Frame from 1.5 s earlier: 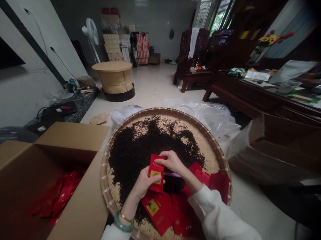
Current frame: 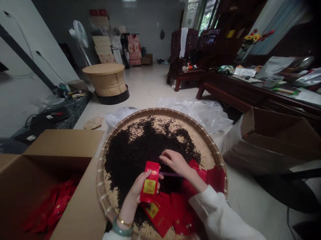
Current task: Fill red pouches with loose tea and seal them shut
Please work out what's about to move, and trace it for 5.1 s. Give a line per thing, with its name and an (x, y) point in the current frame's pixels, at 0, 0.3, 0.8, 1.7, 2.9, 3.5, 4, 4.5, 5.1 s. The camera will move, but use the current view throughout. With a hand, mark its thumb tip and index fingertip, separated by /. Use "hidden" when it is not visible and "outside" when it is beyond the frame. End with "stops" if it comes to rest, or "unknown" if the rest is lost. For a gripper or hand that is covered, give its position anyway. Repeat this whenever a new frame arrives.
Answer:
purple heat-sealing iron: (171, 174) (170, 169) (165, 164) (160, 164) (161, 166) stops
left hand: (152, 171)/(159, 174) (149, 176)/(154, 163) (155, 179)/(158, 171) (151, 165)/(161, 174) (149, 161)/(155, 160) (150, 161)/(156, 163) stops
right hand: (158, 160)/(161, 160) (172, 177)/(168, 162) (161, 170)/(158, 162) (153, 165)/(153, 167) (154, 168)/(153, 168) (154, 170)/(151, 166) (154, 170)/(151, 167) stops

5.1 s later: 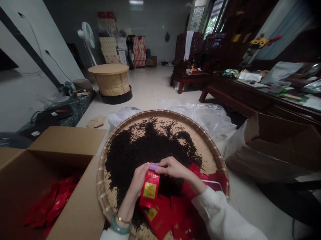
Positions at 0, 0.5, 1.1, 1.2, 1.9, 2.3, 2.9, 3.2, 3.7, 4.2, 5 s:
red pouch with gold label: (150, 187) (150, 179) (153, 181) (153, 182) (156, 203) (155, 201) (33, 183) (20, 224) hidden hidden hidden
purple heat-sealing iron: (161, 169) (167, 154) (172, 164) stops
red pouch with gold label: (157, 219) (157, 219) (157, 219) (157, 219) (157, 219) (157, 219) (150, 213) (157, 208) (151, 207) (152, 197) (152, 188)
left hand: (151, 163)/(156, 167) (155, 166)/(155, 166) (151, 162)/(151, 172) (151, 163)/(151, 173) (156, 182)/(153, 187) (160, 192)/(160, 187) (74, 171)/(89, 161) (153, 199)/(157, 192) (144, 199)/(148, 202) (153, 191)/(154, 201) (154, 180)/(155, 190)
right hand: (155, 171)/(152, 170) (164, 158)/(163, 154) (153, 162)/(154, 168) (154, 164)/(155, 168) (158, 179)/(157, 182) (163, 173)/(164, 169) (164, 220)/(157, 214) (165, 207)/(160, 208) (164, 204)/(156, 204) (161, 182)/(156, 177) (157, 176)/(156, 178)

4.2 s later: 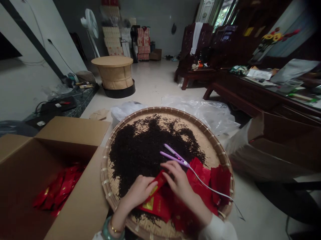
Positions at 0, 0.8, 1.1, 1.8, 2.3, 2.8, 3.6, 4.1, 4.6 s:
red pouch with gold label: (154, 187) (155, 179) (151, 180) (157, 183) (155, 178) (147, 170) (138, 183) (148, 169) (152, 169)
left hand: (156, 182)/(156, 191) (158, 171)/(158, 181) (154, 167)/(162, 173) (157, 176)/(160, 188) (157, 170)/(163, 163) (148, 159)/(155, 156) (144, 155)/(150, 155) (147, 158)/(155, 168) (153, 166)/(158, 158)
right hand: (164, 174)/(159, 169) (161, 167)/(159, 169) (160, 174)/(159, 178) (154, 191)/(154, 196) (156, 177)/(157, 187) (154, 142)/(154, 157) (136, 189)/(137, 183) (153, 164)/(153, 168) (149, 175)/(154, 181)

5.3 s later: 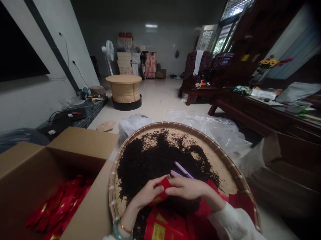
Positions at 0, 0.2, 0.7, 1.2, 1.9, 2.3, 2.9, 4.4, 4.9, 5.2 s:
red pouch with gold label: (160, 191) (158, 194) (154, 189) (155, 187) (152, 178) (158, 176) (161, 175) (163, 182) stops
handful of loose dark tea: hidden hidden hidden hidden (158, 158) (172, 162) (175, 157) (168, 171) hidden hidden
left hand: (165, 186)/(172, 177) (166, 188)/(172, 178) (156, 182)/(163, 173) (153, 184)/(156, 171) (157, 175)/(152, 177) (153, 171)/(157, 169) (160, 168)/(161, 170) (159, 179)/(163, 180) (160, 181)/(161, 180) (161, 183)/(162, 185)
right hand: (164, 191)/(172, 198) (164, 188)/(168, 197) (164, 145)/(158, 157) (136, 175)/(137, 162) (160, 148)/(156, 149) (178, 152)/(172, 154) (179, 146)/(174, 148) (173, 165)/(168, 166) unknown

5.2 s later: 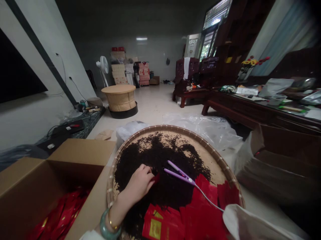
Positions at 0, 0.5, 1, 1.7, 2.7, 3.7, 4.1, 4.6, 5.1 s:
red pouch with gold label: (155, 179) (156, 180) (156, 181) (158, 195) hidden (156, 193) (156, 193) (159, 188) (159, 191)
left hand: (154, 180)/(154, 182) (152, 187)/(159, 188) (164, 183)/(163, 172) (155, 186)/(165, 192) unknown

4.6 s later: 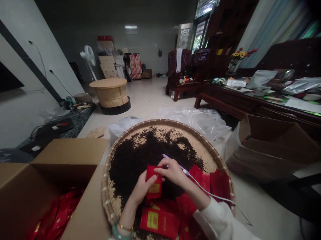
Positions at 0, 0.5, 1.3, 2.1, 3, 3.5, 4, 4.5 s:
left hand: (156, 175)/(159, 172) (156, 173)/(157, 170) (154, 174)/(165, 178) (149, 173)/(158, 180) unknown
right hand: (152, 170)/(157, 173) (153, 167)/(156, 170) (163, 180)/(159, 184) (161, 175)/(158, 177) (151, 184)/(153, 177) (149, 168)/(154, 170) (150, 169)/(156, 173) (155, 165)/(162, 171)

